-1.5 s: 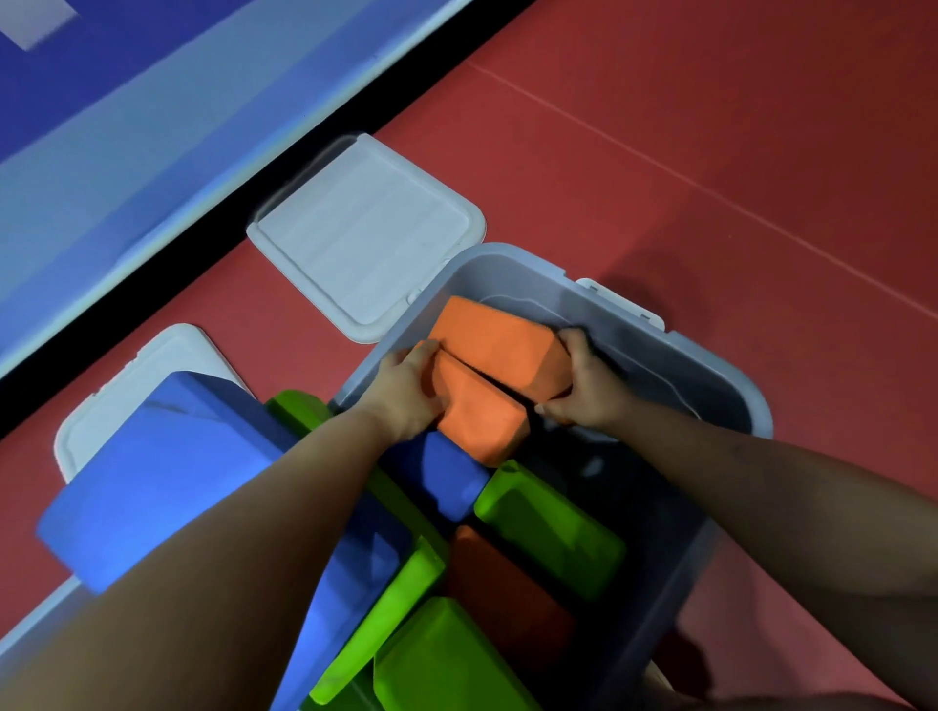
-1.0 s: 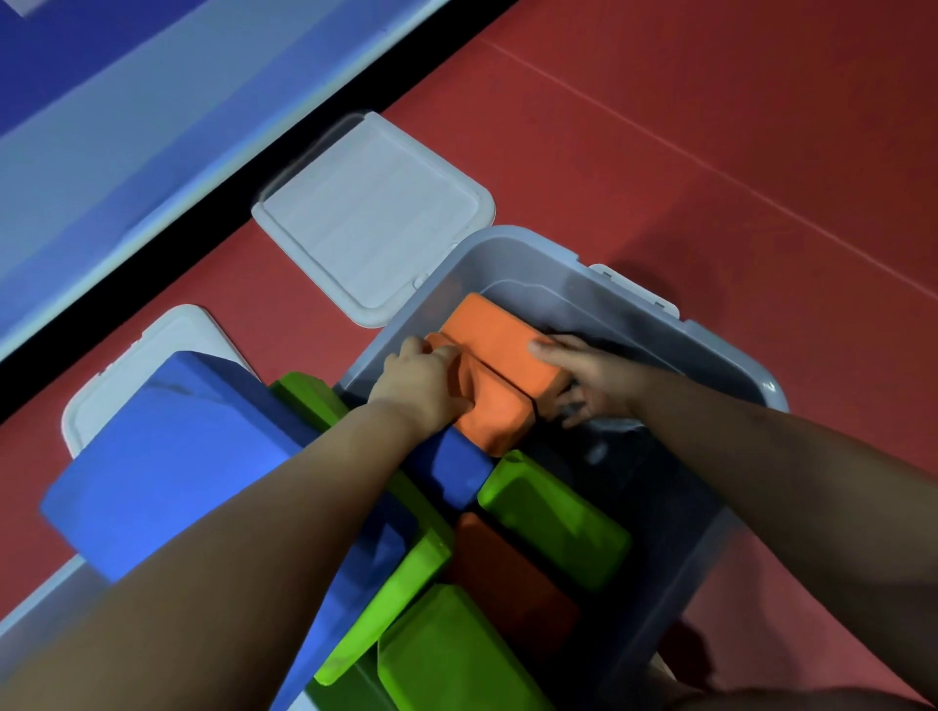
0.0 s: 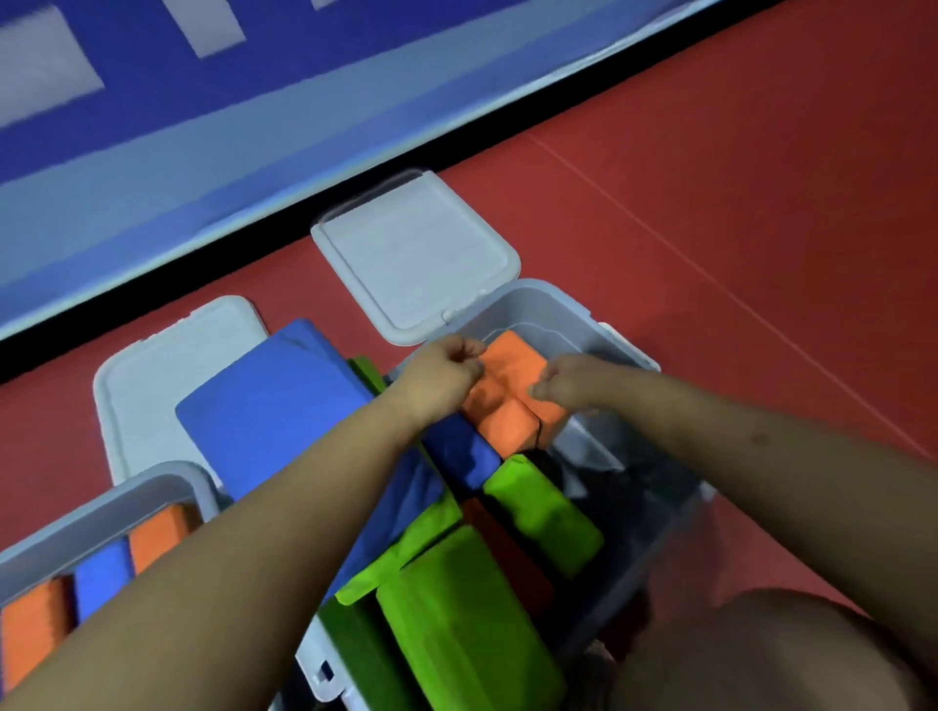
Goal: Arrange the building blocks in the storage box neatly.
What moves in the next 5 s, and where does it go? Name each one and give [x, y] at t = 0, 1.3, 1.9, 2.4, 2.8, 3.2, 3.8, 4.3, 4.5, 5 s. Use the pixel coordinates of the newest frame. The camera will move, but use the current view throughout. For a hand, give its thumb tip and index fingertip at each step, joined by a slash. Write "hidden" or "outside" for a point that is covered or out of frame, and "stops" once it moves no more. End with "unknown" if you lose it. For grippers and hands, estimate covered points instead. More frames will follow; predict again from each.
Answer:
green foam block: [466, 623] [416, 694] [420, 657] [405, 663] [408, 684] stops
blue foam block: [300, 440] [300, 440] [319, 446] [322, 439] [312, 475] [328, 453] [598, 428] [596, 452] [583, 457] [570, 486]
green foam block: [403, 528] [403, 528] [399, 529] [393, 534] [350, 470] stops
left hand: [475, 362]/[487, 352] [310, 638]/[358, 644] [298, 532]/[317, 541] [320, 524]/[344, 524] [315, 548]/[342, 553] [339, 566]/[368, 540] [445, 495]/[512, 524] [541, 455]/[565, 479] [558, 492]/[550, 491] [535, 498]/[524, 507]
right hand: [526, 388]/[547, 385] [434, 704]/[427, 596] [457, 605]/[456, 565] [442, 629]/[456, 582] [401, 575]/[400, 572] [357, 549]/[376, 528] [594, 422]/[628, 328] [583, 451]/[601, 364] [570, 472]/[586, 391] [579, 554]/[598, 511]

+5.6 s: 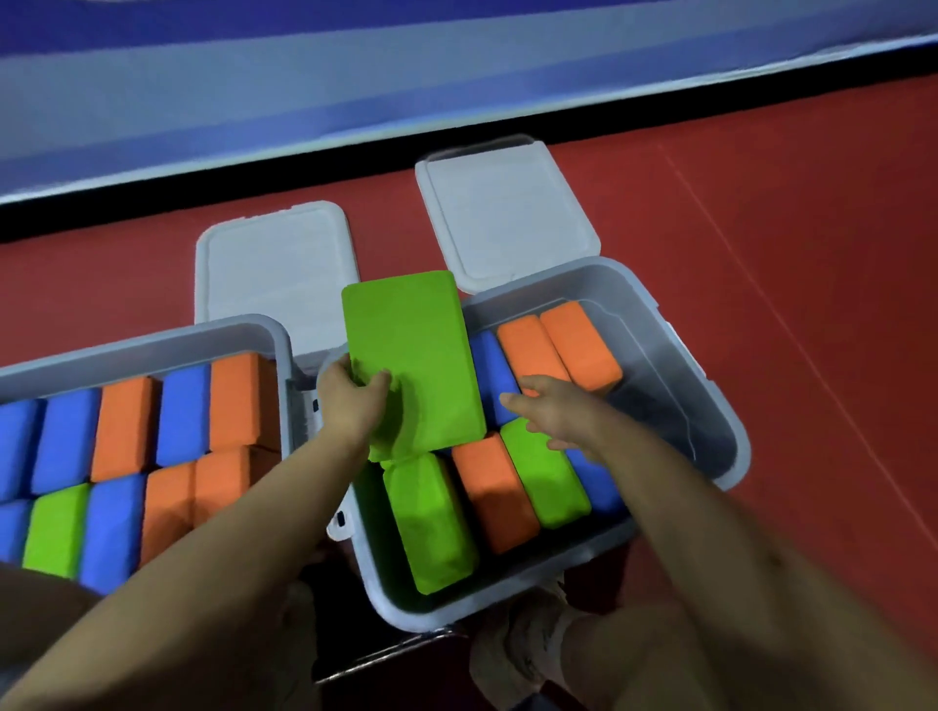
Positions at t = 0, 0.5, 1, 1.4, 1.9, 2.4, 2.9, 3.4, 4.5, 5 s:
green foam block: [413, 362] [418, 362] [464, 309] [583, 301] [700, 354] [675, 396] [642, 418] [637, 407] [646, 428] [646, 428]
left hand: [386, 372]/[363, 363] [410, 412]/[405, 421] [441, 333]/[450, 352] [553, 331]/[600, 362] [615, 457]/[622, 466] [597, 492]/[589, 455] [570, 477]/[564, 443] [549, 454]/[534, 436] [435, 523]/[405, 470] [439, 509]/[401, 463]
right hand: [496, 394]/[513, 376] [487, 405]/[505, 384] [542, 332]/[537, 349] [580, 304]/[709, 293] [693, 336]/[753, 248] [666, 395]/[689, 313] [641, 431]/[648, 395] [651, 456]/[646, 403] [428, 515]/[451, 452] [456, 494]/[460, 439]

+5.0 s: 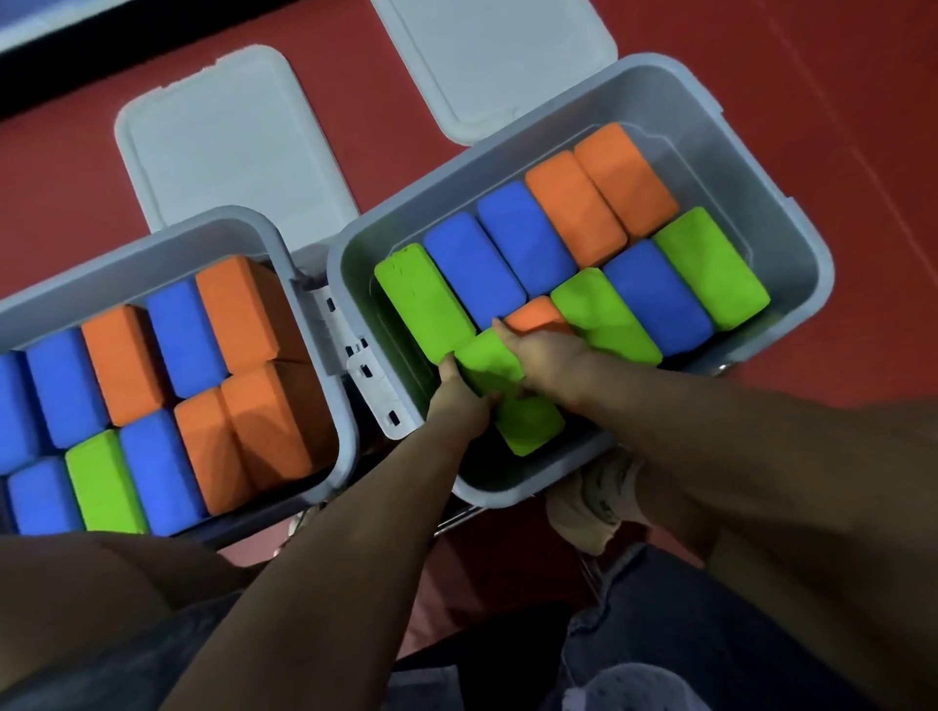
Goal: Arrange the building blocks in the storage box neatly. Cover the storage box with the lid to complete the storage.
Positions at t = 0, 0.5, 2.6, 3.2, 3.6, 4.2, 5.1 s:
green foam block: [507, 391] [503, 385] hidden hidden hidden [219, 467] [219, 467]
white plastic box lid: [232, 151] [232, 151] [232, 151] [227, 170] [168, 129] outside outside
left hand: [497, 390]/[443, 350] [498, 394]/[464, 373] [149, 165]/[172, 162] [149, 168]/[174, 165] [71, 141]/[109, 150] outside outside
right hand: [508, 372]/[500, 314] [492, 337]/[509, 316] unknown

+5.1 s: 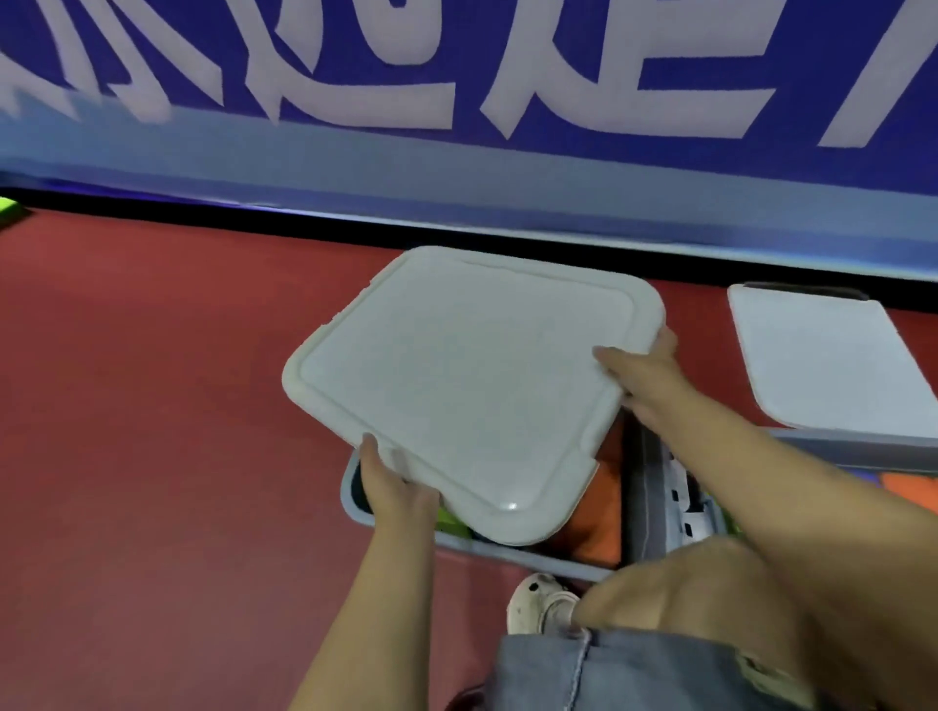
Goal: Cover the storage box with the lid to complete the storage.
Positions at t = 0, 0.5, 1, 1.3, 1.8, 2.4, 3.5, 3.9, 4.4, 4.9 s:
white plastic box lid: [476, 381] [502, 416] [516, 425] [518, 429] [513, 431] [516, 433] [527, 436] [528, 436] [517, 428] [516, 430]
left hand: [381, 428]/[399, 425] [512, 485]/[499, 472] [515, 529]/[515, 510] [494, 550]/[497, 507] [485, 593]/[495, 549] [493, 591]/[508, 544] [530, 514]/[523, 521] [515, 506]/[521, 476] [519, 499]/[526, 469] [510, 491]/[519, 461]
right hand: [595, 353]/[645, 327] [622, 449]/[667, 394] [641, 471]/[657, 433] [647, 481]/[656, 448] [649, 484]/[656, 456] [645, 475]/[654, 447] [655, 513]/[701, 527] [649, 513]/[648, 508] [645, 481]/[644, 482] [639, 475]/[681, 473]

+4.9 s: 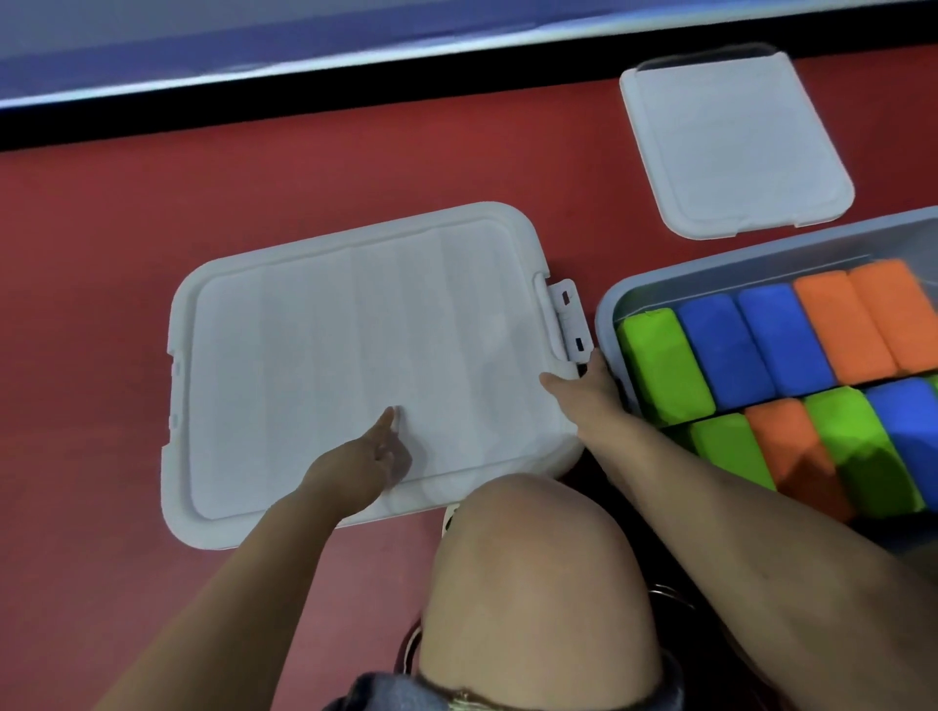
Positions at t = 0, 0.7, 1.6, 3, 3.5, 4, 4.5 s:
white plastic box lid: [369, 369] [378, 363] [452, 356] [339, 290] stops
left hand: [383, 448]/[391, 401] [377, 443]/[388, 396] [201, 451]/[187, 467] [285, 301]/[271, 296] outside/[922, 231] [744, 167]/[728, 189] [688, 238]/[690, 240]
right hand: [536, 373]/[585, 349] [559, 376]/[562, 327] [252, 454]/[281, 430] [389, 307]/[401, 316] outside [836, 155]/[829, 146] [822, 175]/[820, 181]

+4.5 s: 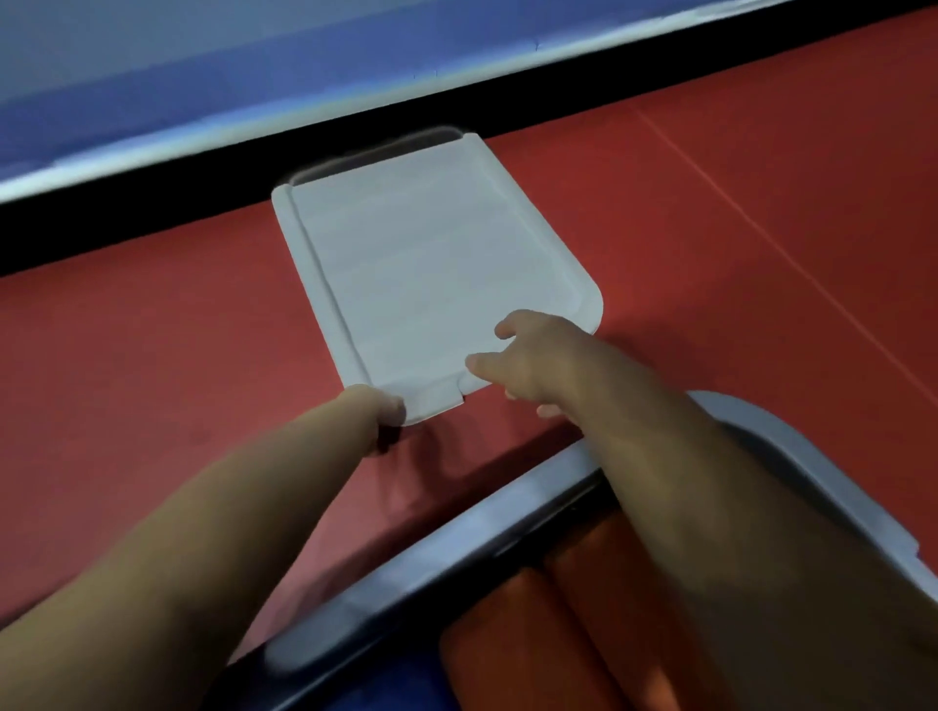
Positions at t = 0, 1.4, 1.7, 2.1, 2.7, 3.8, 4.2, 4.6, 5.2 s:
white plastic box lid: [432, 271] [418, 207] [420, 395] hidden hidden outside outside outside outside
left hand: [393, 426]/[393, 432] [33, 213]/[91, 223] unknown

